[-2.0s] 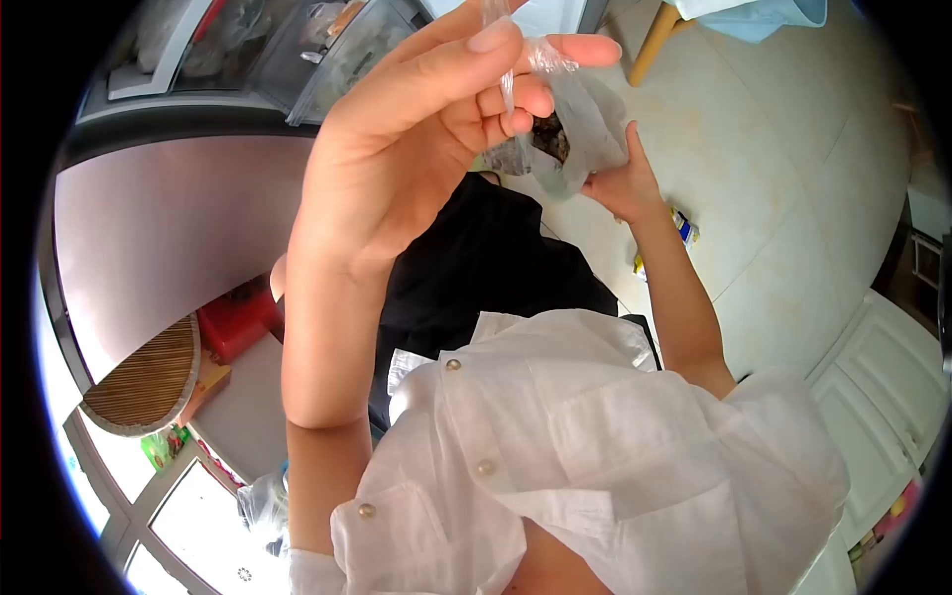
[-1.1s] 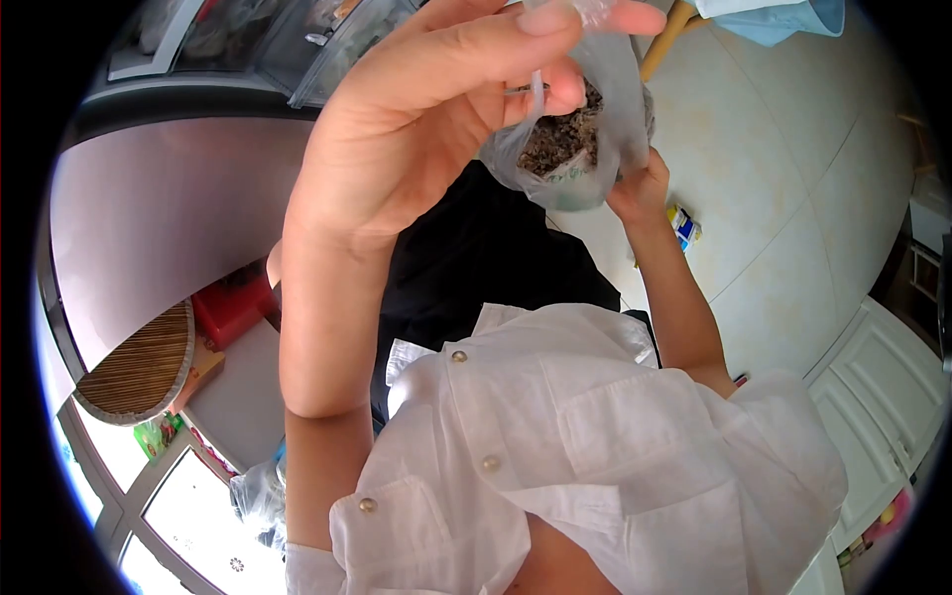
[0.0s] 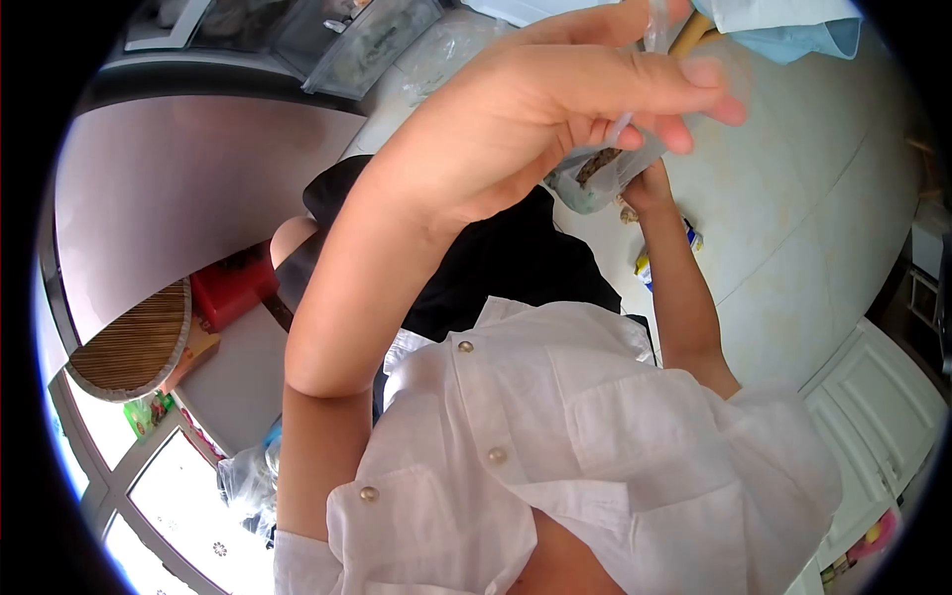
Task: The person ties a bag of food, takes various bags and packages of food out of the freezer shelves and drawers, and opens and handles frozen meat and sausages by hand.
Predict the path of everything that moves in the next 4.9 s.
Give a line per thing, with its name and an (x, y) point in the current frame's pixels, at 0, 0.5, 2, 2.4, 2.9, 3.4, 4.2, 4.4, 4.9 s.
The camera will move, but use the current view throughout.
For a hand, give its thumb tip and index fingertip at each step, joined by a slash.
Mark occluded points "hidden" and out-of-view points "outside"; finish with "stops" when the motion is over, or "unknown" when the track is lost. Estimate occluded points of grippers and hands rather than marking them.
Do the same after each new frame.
clear plastic bag of dark brown food: (598, 170) (593, 140) (573, 137) (578, 132) (574, 134) (580, 148) (582, 138) (579, 122) (582, 127)
left hand: (707, 43)/(663, 15) (596, 9)/outside outside outside outside outside outside outside outside
right hand: (637, 129)/(613, 118) (634, 121)/(611, 116) (607, 102)/(579, 98) (613, 95)/(589, 92) (619, 96)/(593, 93) (628, 131)/(597, 122) (634, 116)/(594, 103) (628, 123)/(596, 110) (613, 123)/(596, 111)

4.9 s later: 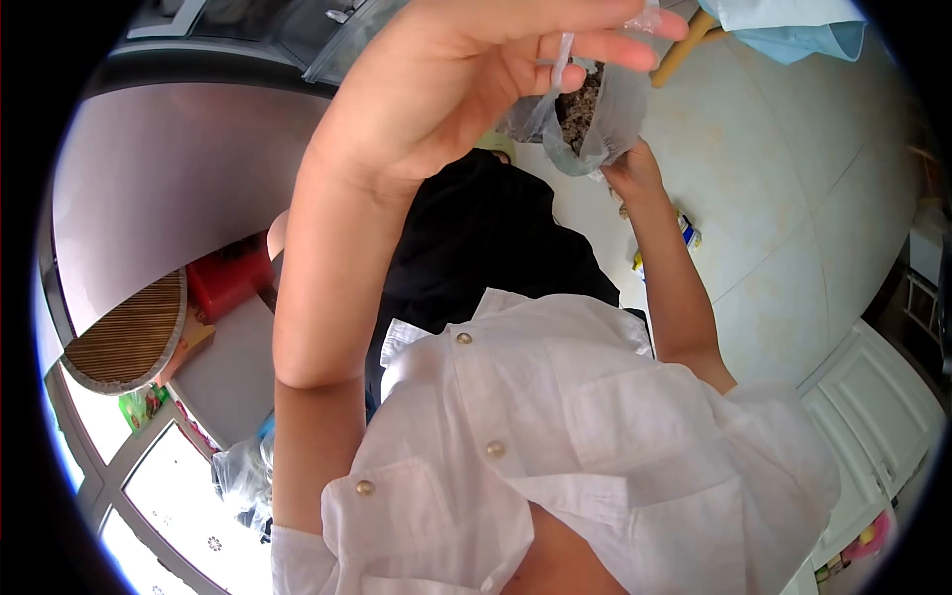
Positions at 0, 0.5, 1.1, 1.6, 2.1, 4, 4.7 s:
clear plastic bag of dark brown food: (586, 119) (580, 118) (592, 147) (589, 136) (580, 105) hidden (299, 109)
left hand: outside outside (621, 61)/outside (609, 20)/outside outside unknown
right hand: (616, 117)/(599, 105) (625, 108)/(606, 97) (621, 122)/(602, 109) (639, 126)/(614, 106) (627, 107)/(606, 95) unknown

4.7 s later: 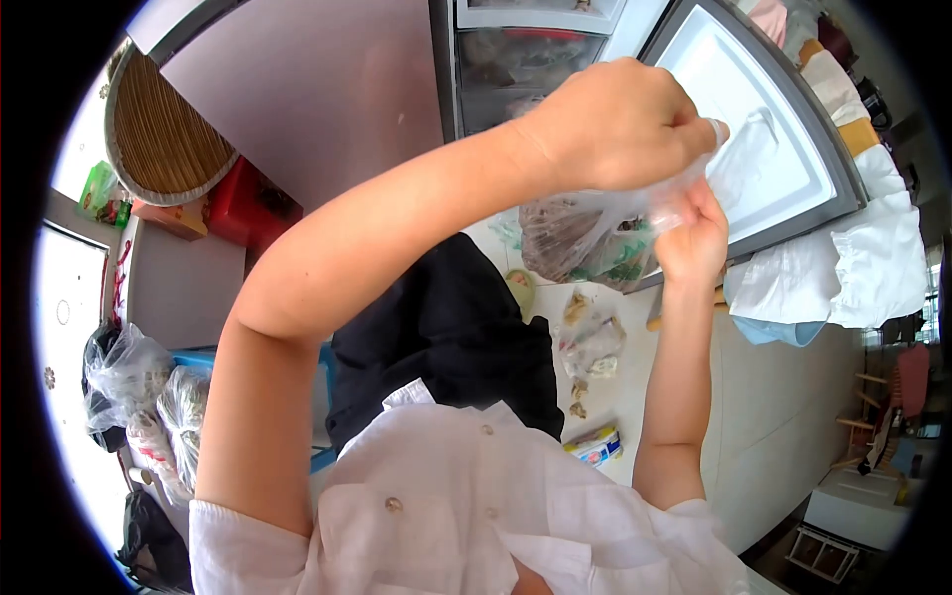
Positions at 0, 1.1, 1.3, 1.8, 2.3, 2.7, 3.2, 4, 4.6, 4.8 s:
clear plastic bag of dark brown food: (591, 234) (624, 308) (626, 293) (627, 320) (627, 330) (632, 331) (617, 315) (611, 271) (599, 293) (589, 265)
left hand: (705, 143)/(674, 147) (630, 265)/(620, 277) (611, 330)/(614, 333) (662, 280)/(676, 273) (674, 297)/(656, 297) (669, 293)/(676, 272) (645, 256)/(623, 267) (553, 155)/(551, 159) (674, 222)/(656, 232) (591, 189)/(585, 191)
right hand: (693, 170)/(682, 156) (675, 236)/(639, 247) (660, 283)/(651, 281) (682, 290)/(683, 287) (701, 262)/(709, 266) (691, 272)/(703, 282) (663, 280)/(680, 296) (689, 305)/(693, 321) (631, 252)/(618, 258) (617, 227)/(604, 234)

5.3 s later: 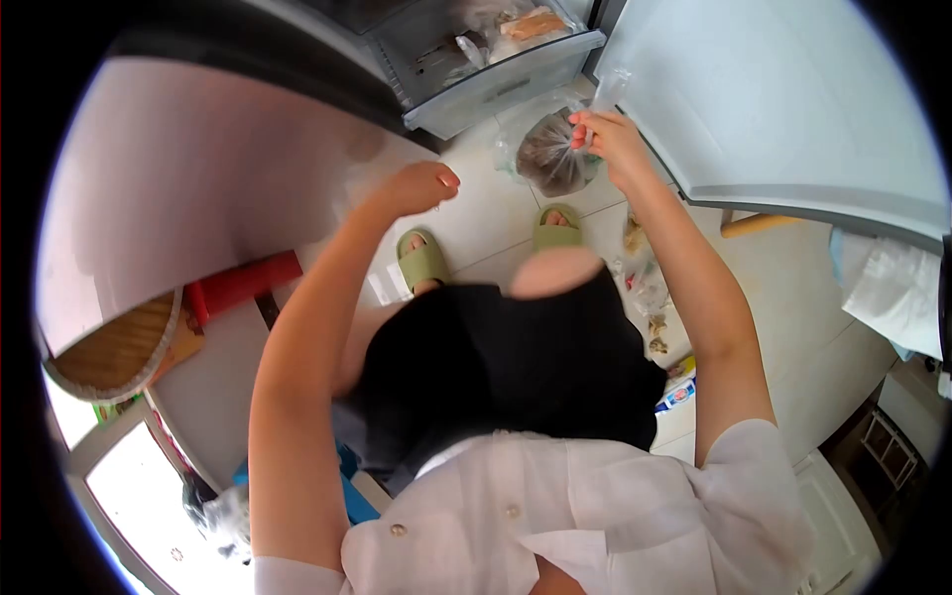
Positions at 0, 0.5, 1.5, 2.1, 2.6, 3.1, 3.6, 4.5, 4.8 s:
clear plastic bag of dark brown food: (556, 152) (551, 129) (554, 137) (568, 139) (564, 129) (557, 137) (545, 123) (541, 130) (545, 132)
left hand: (454, 194)/(453, 189) (526, 152)/(525, 132) (553, 143)/(539, 120) (565, 127)/(549, 112) (561, 110)/(559, 108) (540, 141)/(536, 142) (548, 124)/(553, 129) (520, 140)/(523, 126) (546, 133)/(548, 123)
right hand: (583, 114)/(572, 123) (579, 128)/(586, 112) (560, 142)/(561, 120) (569, 169)/(578, 158) (567, 147)/(573, 157) (602, 124)/(597, 144) (557, 129)/(556, 124) (551, 139)/(548, 135) (554, 128)/(550, 120)

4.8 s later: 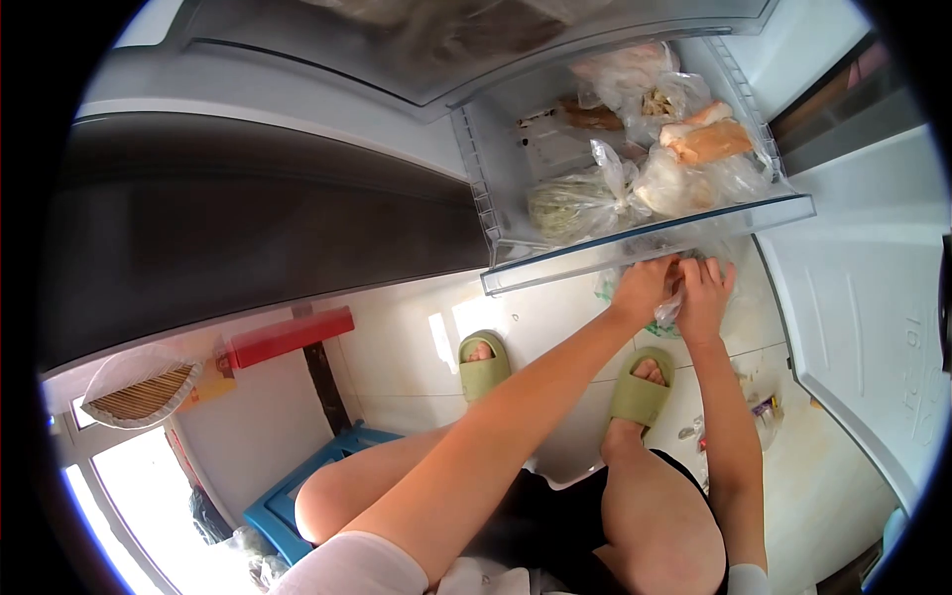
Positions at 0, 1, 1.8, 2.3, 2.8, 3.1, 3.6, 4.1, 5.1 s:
small orange food package: (711, 141) (711, 141) (694, 128) (696, 323) (710, 311) (670, 373) (670, 373) (670, 373) hidden
clear bag of white food: (675, 184) (675, 184) (675, 184) (675, 184) (675, 184) (675, 184) (670, 166) (747, 175) (710, 310)
left hand: (670, 279)/(676, 264) (583, 375)/(604, 351) (570, 556)/(558, 533) (547, 556)/(570, 528) (526, 545)/(547, 512) (532, 547)/(555, 521) (567, 555)/(548, 531) (579, 587)/(612, 541) (546, 550)/(567, 516)
right hand: (683, 279)/(681, 269) (666, 330)/(662, 283) (705, 138)/(682, 98) (679, 326)/(699, 325) (705, 311)/(722, 306) (721, 312)/(738, 286) (659, 193)/(666, 135) (849, 153)/(778, 88) (736, 285)/(747, 285)

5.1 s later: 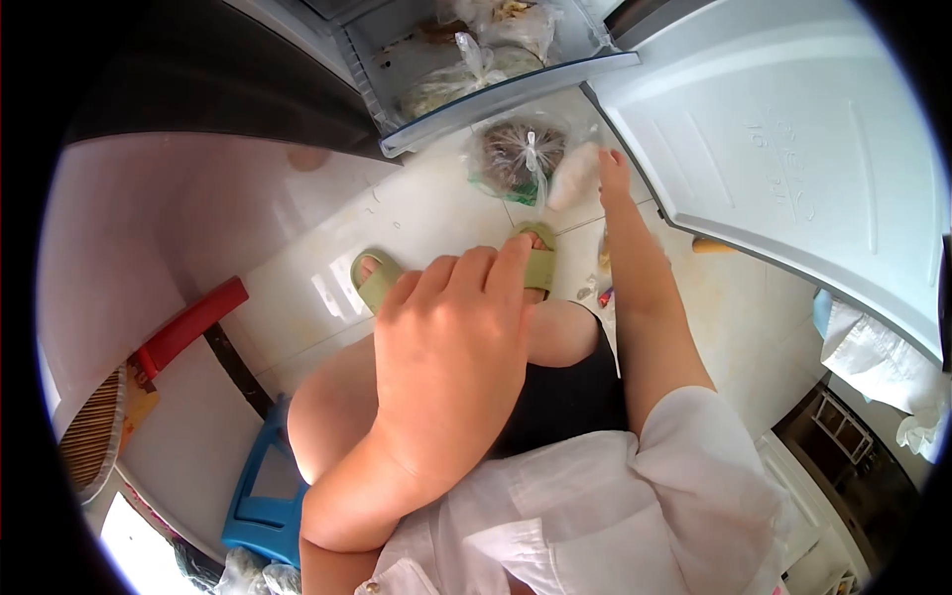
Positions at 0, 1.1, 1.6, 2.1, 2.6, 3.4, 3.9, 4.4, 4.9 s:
knotted clear bag of green vegetables: (449, 86) (449, 86) (431, 89) (441, 51) (405, 60) (668, 207) (737, 231) (838, 179) hidden
left hand: (512, 311)/(517, 250) (528, 294)/(497, 264) (555, 331)/(490, 271) (534, 331)/(483, 280) (524, 321)/(483, 290) (640, 280)/(608, 185) (682, 394)/(580, 164) (691, 531)/(631, 104) (676, 428)/(615, 107)
right hand: (593, 150)/(604, 152) (501, 64)/(495, 34) (486, 67)/(479, 63) (478, 19)/(477, 16) outside (825, 162)/(805, 97) (801, 420)/(790, 187) (854, 298)/(777, 156) unknown

